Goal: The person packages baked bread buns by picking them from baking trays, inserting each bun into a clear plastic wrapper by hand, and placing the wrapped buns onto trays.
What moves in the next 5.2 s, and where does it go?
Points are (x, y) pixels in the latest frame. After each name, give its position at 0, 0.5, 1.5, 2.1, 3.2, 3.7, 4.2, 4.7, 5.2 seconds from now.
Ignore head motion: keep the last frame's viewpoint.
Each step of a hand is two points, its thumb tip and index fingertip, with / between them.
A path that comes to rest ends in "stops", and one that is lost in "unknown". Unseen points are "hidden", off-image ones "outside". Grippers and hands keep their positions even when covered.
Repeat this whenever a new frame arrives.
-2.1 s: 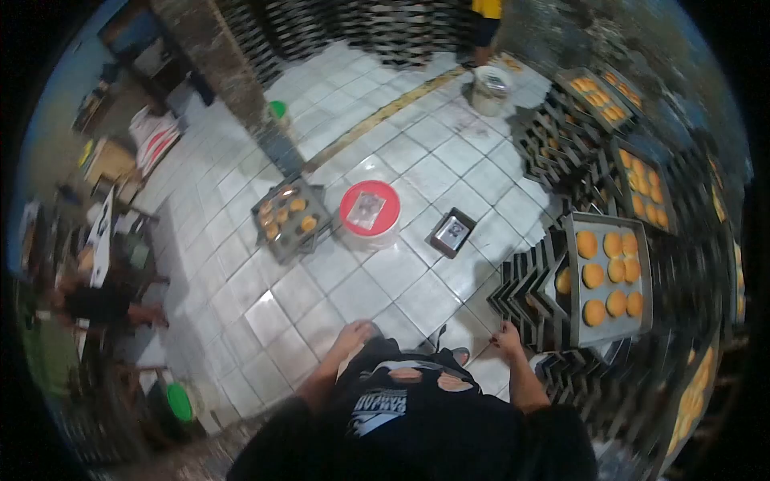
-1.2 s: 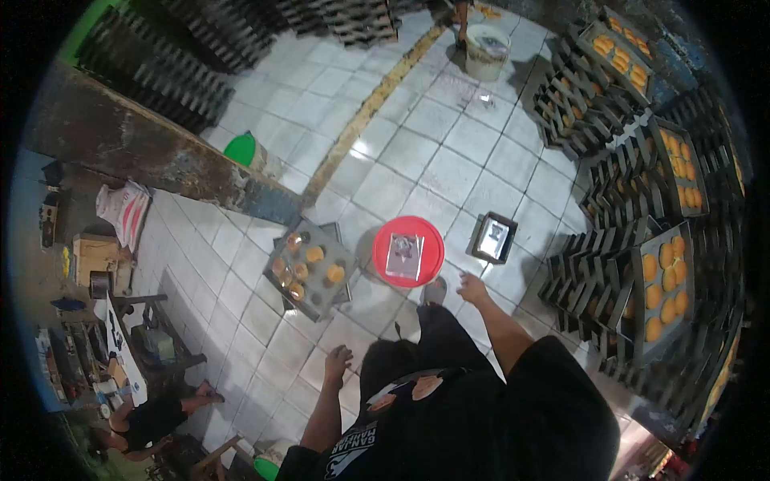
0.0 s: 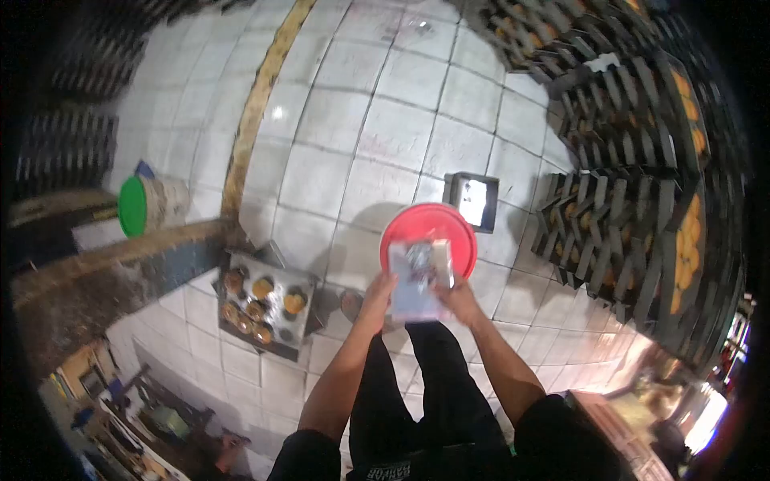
bucket with red lid: (428, 238) (428, 238) (441, 282) hidden hidden hidden hidden hidden hidden
stack of clear plastic wrappers: (420, 280) (360, 306) (329, 166) (345, 208) (411, 168) (356, 187) (333, 183) (315, 210) (340, 203)
stack of baking trays with buns: (547, 32) (547, 32) (547, 32) (547, 32) (547, 32) (547, 32) (547, 32) (490, 55) (477, 45)
small dark tin of wrappers: (473, 202) (473, 202) (473, 202) (473, 205) (491, 234) stops
left hand: (395, 277)/(383, 269) (348, 302)/(351, 305) (314, 153)/(312, 162) (335, 205)/(336, 208) (403, 162)/(403, 160) (353, 180)/(349, 177) (323, 170)/(320, 175) (326, 186)/(319, 180) (323, 200)/(307, 186)
right hand: (433, 289)/(434, 274) (400, 297)/(400, 285) (435, 261)/(438, 252) (457, 246)/(464, 235) (511, 191)/(521, 187) (500, 122)/(508, 118) (481, 115)/(486, 108) (474, 127)/(479, 120) (396, 169)/(408, 145)

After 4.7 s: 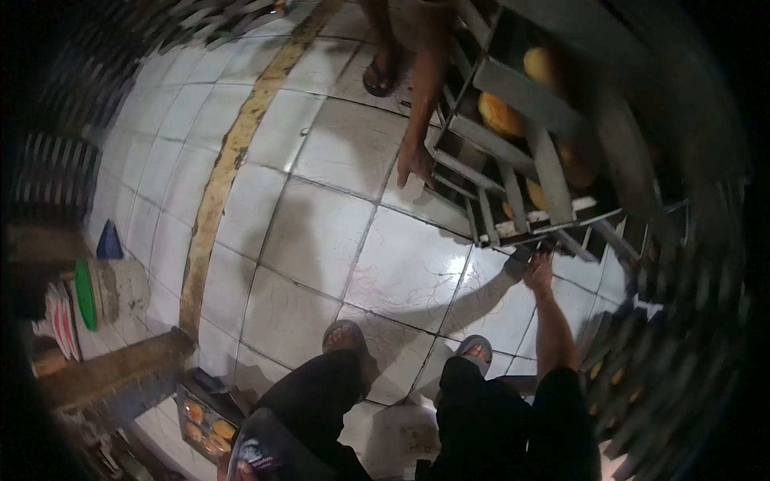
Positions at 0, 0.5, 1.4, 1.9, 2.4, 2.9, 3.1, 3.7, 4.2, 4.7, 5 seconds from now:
stack of clear plastic wrappers: (265, 450) (305, 450) outside outside outside outside outside stops
stack of baking trays with buns: (553, 138) (557, 136) (642, 327) stops
left hand: (271, 452)/(260, 443) outside/(236, 466) outside unknown
right hand: (526, 260)/(534, 249) (405, 327)/(427, 290) outside outside outside/(453, 466) outside unknown

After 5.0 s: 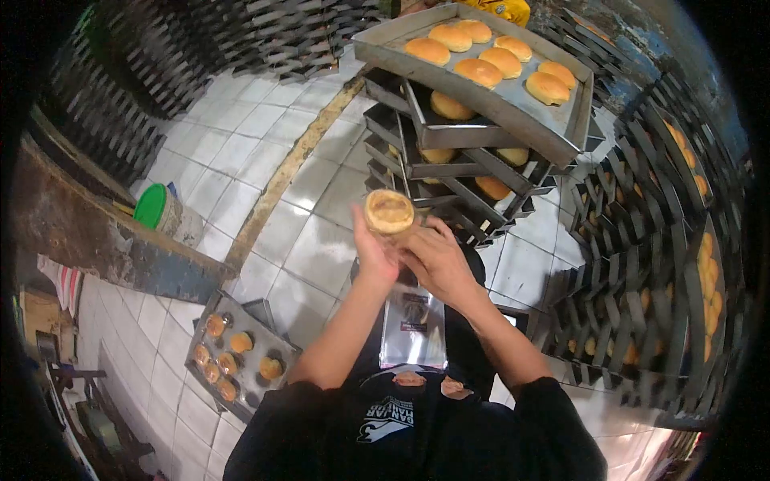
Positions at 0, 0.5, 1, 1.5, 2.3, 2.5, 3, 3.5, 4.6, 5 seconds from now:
golden bread bun: (389, 212) (390, 259) (389, 255) (422, 244) (533, 104) stops
golden bread bun: (478, 72) (478, 72) (478, 72) (478, 72) (478, 72) (478, 72) (455, 29) (426, 242) (385, 206) (376, 213)
clear printed plastic wrapper: (392, 221) (393, 264) (391, 243) (422, 243) (535, 106) stops
clear printed plastic wrapper: hidden hidden hidden hidden (422, 310) (364, 246) (337, 222) (401, 205) (390, 215) (380, 227)
left hand: (360, 205)/(394, 200) (364, 236)/(395, 240) (356, 224)/(364, 236) (382, 239)/(384, 232) (407, 314)/(411, 317) (357, 259)/(363, 265) (321, 232)/(335, 229) (392, 202)/(408, 204) (360, 208)/(387, 198) (345, 203)/(377, 194)
right hand: (404, 260)/(396, 242) (404, 271)/(408, 251) (411, 216)/(418, 236) (431, 263)/(442, 232) (467, 252)/(465, 227) (477, 50)/(501, 63) (442, 42)/(455, 27) (433, 263)/(438, 236) (397, 243)/(381, 216) (388, 302)/(394, 296)

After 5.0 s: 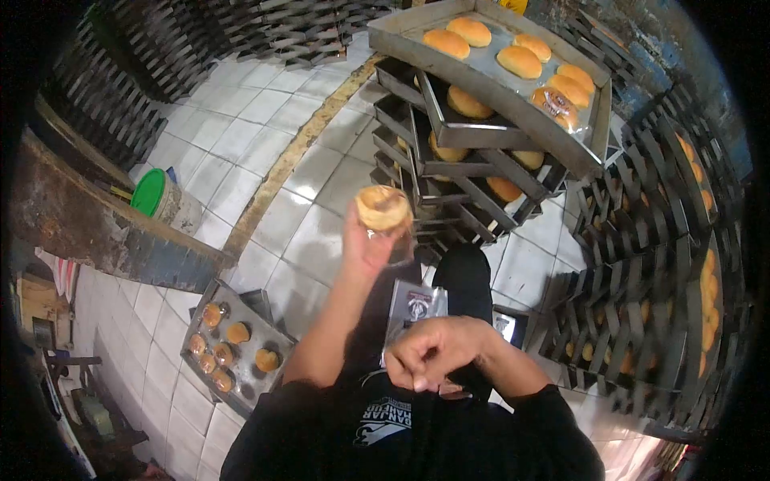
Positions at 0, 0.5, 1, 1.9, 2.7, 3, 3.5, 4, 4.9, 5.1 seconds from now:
golden bread bun: (383, 208) (363, 225) (392, 270) (408, 256) (496, 72) stops
golden bread bun: (446, 43) (446, 43) (446, 43) (446, 43) (446, 43) (446, 43) (434, 13) (412, 233) (362, 217) (389, 265)
clear printed plastic wrapper: (386, 222) (369, 237) (394, 272) (408, 258) (499, 70) stops
clear printed plastic wrapper: hidden hidden hidden hidden (420, 310) (411, 241) (371, 210) (401, 222) (369, 228) (398, 267)
left hand: (352, 198)/(386, 190) (336, 214)/(367, 207) (366, 240)/(395, 241) (375, 252)/(381, 257) (412, 320)/(419, 309) (394, 264)/(404, 266) (350, 219)/(364, 221) (386, 214)/(405, 214) (337, 210)/(373, 202) (358, 236)/(381, 233)
right hand: (396, 307)/(403, 300) (402, 299)/(414, 300) (410, 280)/(416, 258) (427, 274)/(427, 264) (446, 298)/(447, 286) (434, 19)/(457, 24) (410, 28)/(429, 11) (420, 265)/(420, 241) (404, 336)/(413, 322) (400, 280)/(404, 263)

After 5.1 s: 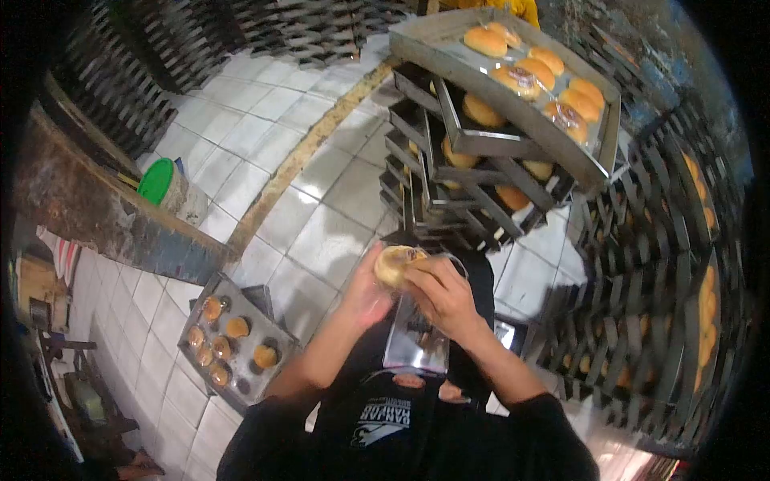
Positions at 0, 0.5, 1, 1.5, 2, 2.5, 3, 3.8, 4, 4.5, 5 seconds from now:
golden bread bun: (398, 266) (400, 257) (447, 175) (450, 46) stops
golden bread bun: (579, 105) (579, 105) (579, 105) (579, 105) (579, 105) (562, 84) (451, 244) (409, 227) (405, 224) (378, 213) (385, 229)
clear printed plastic wrapper: (405, 268) (403, 246) (446, 177) (450, 46) stops
clear printed plastic wrapper: hidden hidden hidden (421, 311) (405, 247) (411, 248) (411, 202) (404, 221) (404, 224) (384, 225) (387, 237)
left hand: (369, 235)/(392, 234) (372, 225)/(376, 235) (391, 200)/(400, 192) (406, 321)/(420, 308) (406, 264)/(413, 275) (396, 254)/(406, 255) (407, 204)/(418, 207) (398, 234)/(407, 221) (399, 219)/(410, 205) (353, 202)/(385, 194) (353, 213)/(382, 208)
right hand: (410, 280)/(416, 263) (434, 217)/(436, 240) (487, 210)/(483, 206) (442, 313)/(440, 293) (611, 126)/(608, 141) (561, 81)/(571, 65) (452, 265)/(450, 248) (411, 268)/(405, 234) (420, 256)/(412, 223) (401, 343)/(408, 338) (399, 287)/(411, 288)

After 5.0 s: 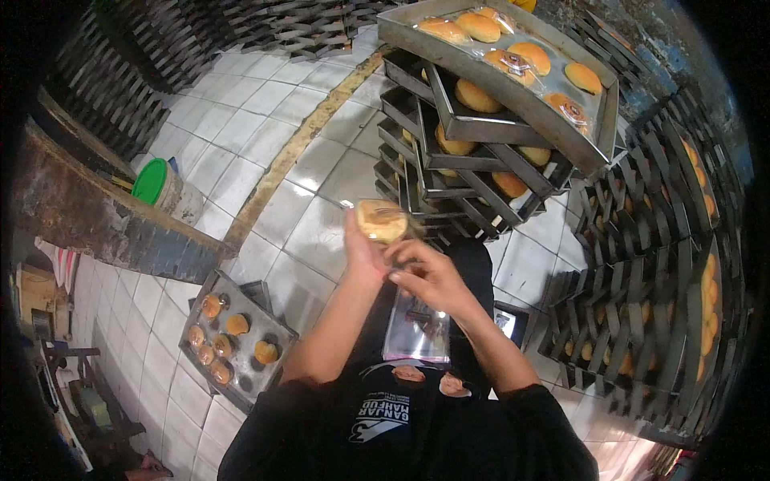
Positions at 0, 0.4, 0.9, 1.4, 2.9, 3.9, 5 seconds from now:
golden bread bun: (381, 220) (390, 226) (372, 223) (401, 258) (569, 87) stops
golden bread bun: (529, 58) (529, 58) (529, 58) (529, 58) (529, 58) (529, 58) (387, 247)
clear printed plastic wrapper: (384, 228) (389, 234) (378, 232) (404, 249) (570, 88) stops
clear printed plastic wrapper: hidden hidden hidden hidden (433, 304) (411, 234) (388, 220)
left hand: (347, 205)/(377, 199) (355, 212)/(381, 205) (342, 211)/(369, 202) (374, 225)/(388, 231) (414, 316)/(415, 312) (398, 251)/(409, 257) (376, 217)/(398, 218)
right hand: (395, 280)/(408, 281) (396, 292)/(410, 290) (409, 322)/(417, 318) (425, 234)/(427, 237) (461, 289)/(462, 281) (516, 37)/(533, 48) (400, 277)/(395, 243)

